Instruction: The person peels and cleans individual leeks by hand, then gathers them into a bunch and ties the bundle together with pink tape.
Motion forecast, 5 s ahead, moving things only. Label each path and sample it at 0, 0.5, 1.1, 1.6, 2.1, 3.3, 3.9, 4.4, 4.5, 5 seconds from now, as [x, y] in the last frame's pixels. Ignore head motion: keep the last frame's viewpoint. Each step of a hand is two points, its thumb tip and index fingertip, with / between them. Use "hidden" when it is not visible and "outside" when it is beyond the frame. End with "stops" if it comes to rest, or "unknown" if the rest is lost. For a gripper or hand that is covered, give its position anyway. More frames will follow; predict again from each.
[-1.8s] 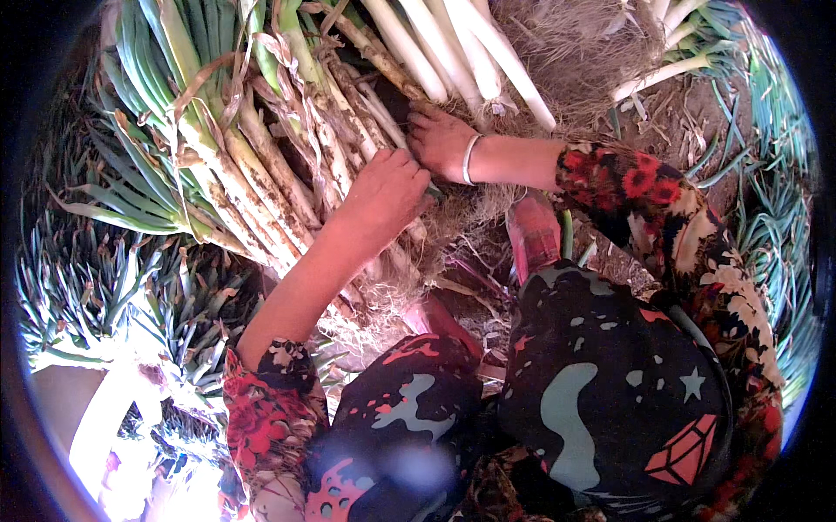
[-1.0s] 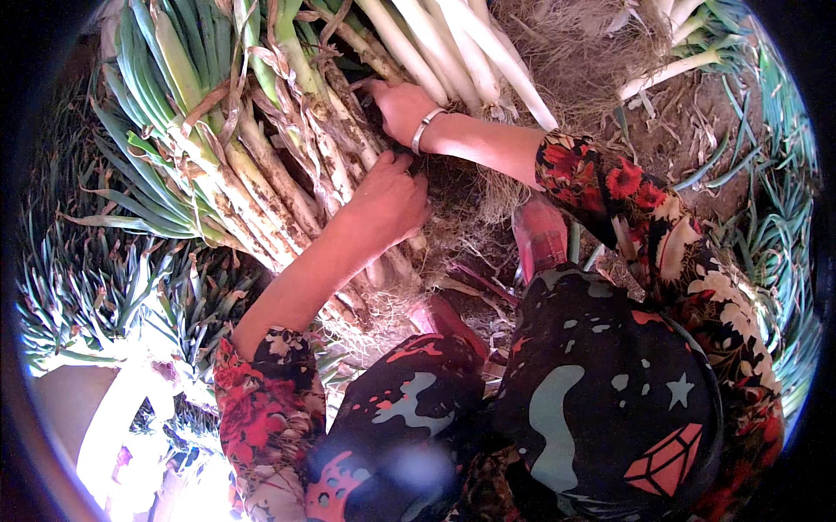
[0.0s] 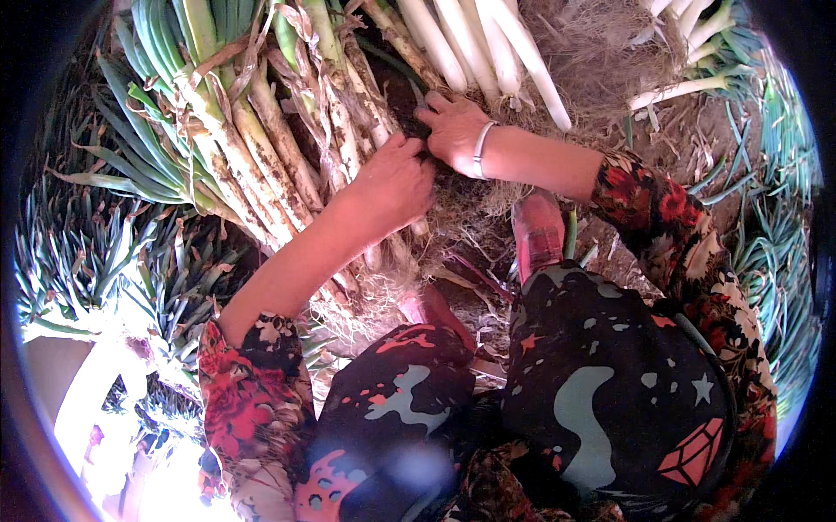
bunch of unpeeled leeks: [277, 120] [277, 120] [277, 120] [277, 120] [277, 120] [325, 146] [316, 162] [345, 165] [341, 163] [352, 153]
pink tape strip: hidden [434, 161] [423, 170] [418, 189] [411, 194] [401, 202] [382, 226] [360, 243] [360, 245] [369, 230]
left hand: [424, 194]/[413, 181] [373, 243]/[368, 230] [253, 254]/[251, 247] [248, 245]/[254, 238] [242, 275]/[261, 253] [399, 233]/[395, 235] [390, 251]/[391, 241] [363, 257]/[358, 238] [367, 262]/[361, 240] [369, 240]/[387, 237]
right hand: [440, 142]/[439, 139] [444, 186]/[447, 172] [437, 196]/[437, 179] [430, 198]/[418, 194] [425, 179]/[421, 184] [418, 203]/[421, 188] [393, 231]/[393, 217] [375, 215]/[388, 220] [378, 217]/[389, 223] [389, 193]/[397, 199]

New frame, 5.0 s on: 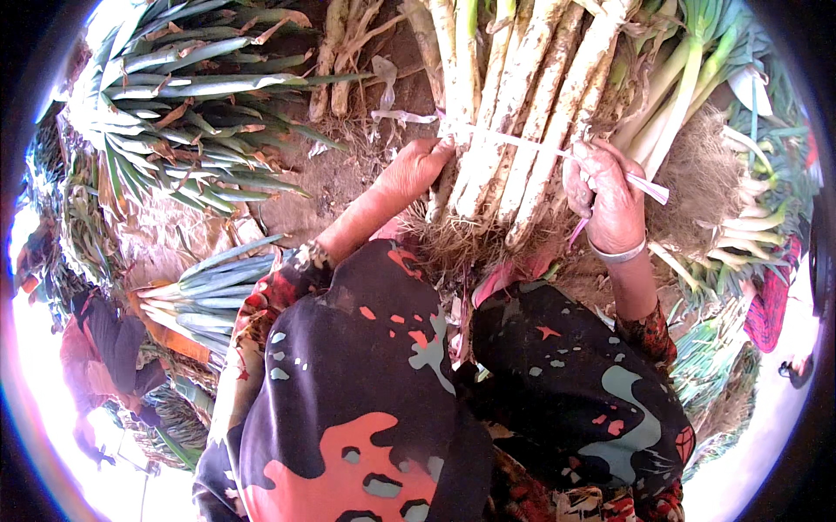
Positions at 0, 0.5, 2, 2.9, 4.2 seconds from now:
pink tape strip: [520, 142] [546, 157] [535, 176] [519, 161] [523, 153]
left hand: [456, 141]/[450, 154] [511, 164]/[524, 134] [501, 160]/[504, 147] [519, 150]/[505, 145] [498, 148]/[503, 134]
right hand: [588, 147]/[572, 152] [574, 155]/[565, 153] [423, 279]/[437, 246] [573, 34]/[584, 46] [608, 136]/[608, 172]

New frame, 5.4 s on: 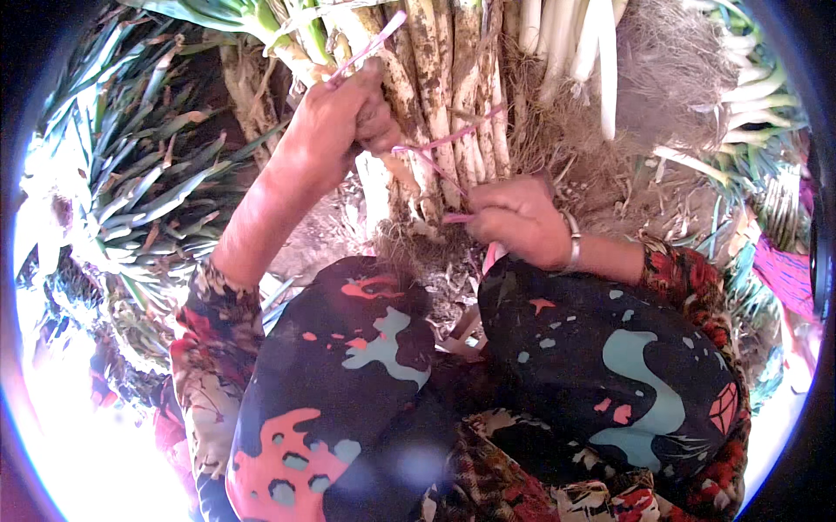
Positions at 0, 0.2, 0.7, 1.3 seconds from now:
bunch of unpeeled leeks: [411, 65] [405, 47] [395, 49] outside
pink tape strip: [418, 150] [420, 144] [418, 154] [422, 193]
left hand: [373, 70]/[361, 106] [420, 102]/[417, 101] [403, 176]/[397, 158] [401, 204]/[406, 171]
right hand: [470, 227]/[490, 238] [360, 265]/[367, 254] [377, 203]/[370, 195] [354, 193]/[353, 168]

